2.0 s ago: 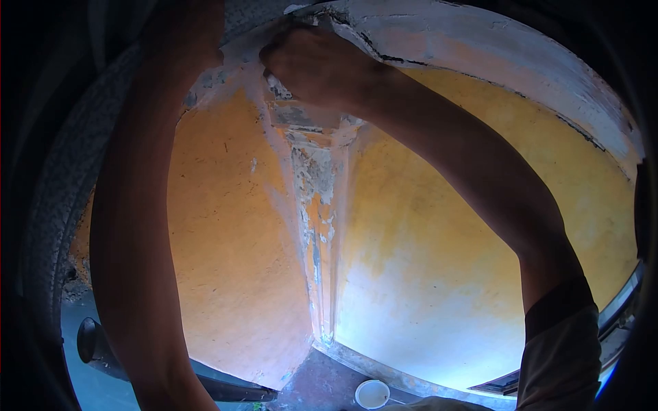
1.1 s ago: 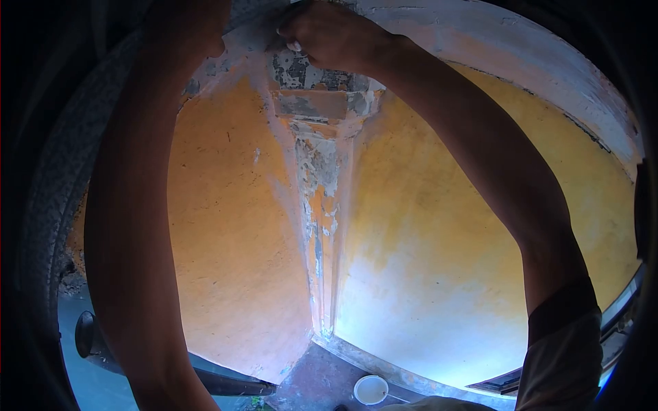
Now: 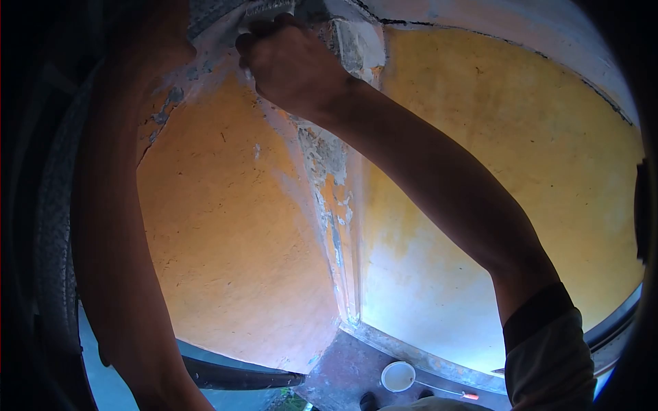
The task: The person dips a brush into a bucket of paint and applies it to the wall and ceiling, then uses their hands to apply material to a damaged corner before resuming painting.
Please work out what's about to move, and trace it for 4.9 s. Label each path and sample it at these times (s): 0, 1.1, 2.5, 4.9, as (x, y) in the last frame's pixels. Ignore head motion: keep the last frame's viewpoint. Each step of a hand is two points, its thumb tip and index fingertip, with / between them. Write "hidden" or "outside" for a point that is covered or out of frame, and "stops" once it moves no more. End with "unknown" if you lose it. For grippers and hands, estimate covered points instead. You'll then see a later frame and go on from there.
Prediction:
wide paintbrush with a pale handle: (264, 16) (260, 13) (255, 24) (285, 7)
left hand: (177, 51)/outside (170, 51)/outside (167, 49)/outside (162, 49)/outside
right hand: (255, 59)/(242, 53) (238, 66)/(235, 56) (272, 38)/(259, 32) outside

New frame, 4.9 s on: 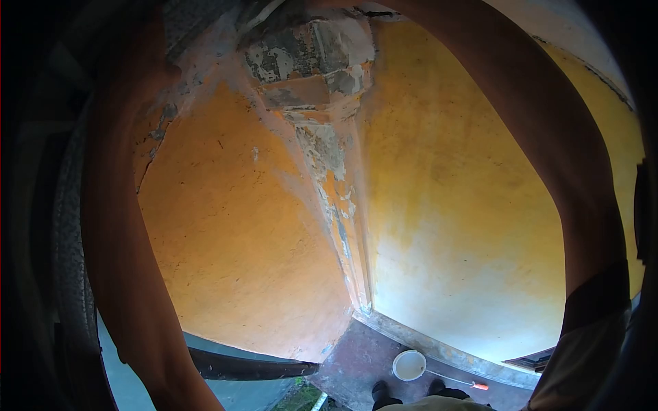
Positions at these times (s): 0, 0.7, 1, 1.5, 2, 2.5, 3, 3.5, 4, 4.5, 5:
wide paintbrush with a pale handle: (263, 13) (251, 6) (258, 11) (223, 42) (254, 19) (268, 113) (293, 139) (297, 133) (244, 108) (208, 174) hidden
left hand: (152, 67)/(151, 8) (159, 66)/(155, 3) (153, 67)/(153, 8) (151, 75)/(153, 8) (152, 74)/(153, 11) (160, 67)/(150, 12) (169, 82)/(148, 14) (168, 80)/(151, 14) (171, 75)/(159, 0) (182, 32)/(158, 4) unknown
right hand: outside outside outside (248, 94)/(246, 86) (284, 8)/(285, 0) (295, 155)/(296, 138) (317, 181)/(312, 152) (324, 181)/(323, 153) (269, 154)/(274, 149) (230, 221)/(234, 203) unknown

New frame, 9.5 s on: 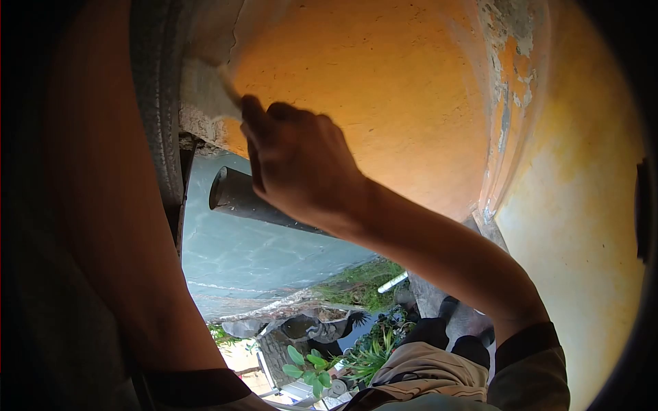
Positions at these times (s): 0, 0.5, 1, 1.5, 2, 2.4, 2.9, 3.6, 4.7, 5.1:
wide paintbrush with a pale handle: hidden hidden outside (224, 154) outside (240, 29) (268, 66) hidden hidden hidden

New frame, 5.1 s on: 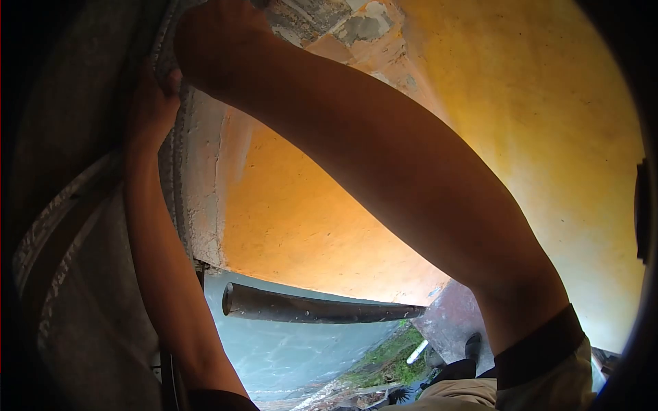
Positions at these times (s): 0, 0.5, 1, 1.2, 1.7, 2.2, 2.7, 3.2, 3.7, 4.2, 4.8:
wide paintbrush with a pale handle: (273, 60) (307, 108) (275, 187) (289, 194) (264, 217) (279, 100) (260, 197) (333, 136) (324, 133) (373, 188) (433, 221)
left hand: (173, 71)/(148, 58) (179, 67)/(148, 58) (185, 87)/(145, 58) (189, 95)/(142, 61) (186, 96)/(143, 61) (192, 94)/(146, 60) (186, 98)/(144, 60) (181, 96)/(140, 60) (185, 96)/(140, 61) (203, 84)/(144, 63) (201, 84)/(146, 68)
right hand: (194, 50)/(210, 33) (301, 162)/(303, 136) (297, 230)/(295, 206) (325, 204)/(331, 197) (290, 250)/(284, 228) (303, 140)/(302, 127) (303, 212)/(297, 200) (357, 185)/(356, 160) (363, 154)/(362, 154) (392, 210)/(398, 215) (441, 227)/(443, 234)

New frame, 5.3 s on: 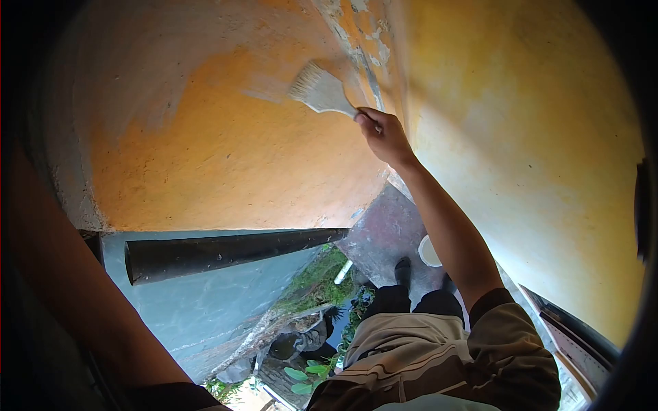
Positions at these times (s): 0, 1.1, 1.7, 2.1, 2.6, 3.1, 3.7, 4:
wide paintbrush with a pale handle: (327, 95) (356, 116) (455, 213) (469, 225) (476, 242) (459, 238) (438, 251) (438, 243)
right hand: (359, 120)/(357, 123) (403, 175)/(403, 157) (480, 233)/(476, 222) (475, 253)/(483, 248) (484, 251)/(486, 246) (469, 253)/(469, 242) (440, 257)/(441, 252) (437, 248)/(440, 245)

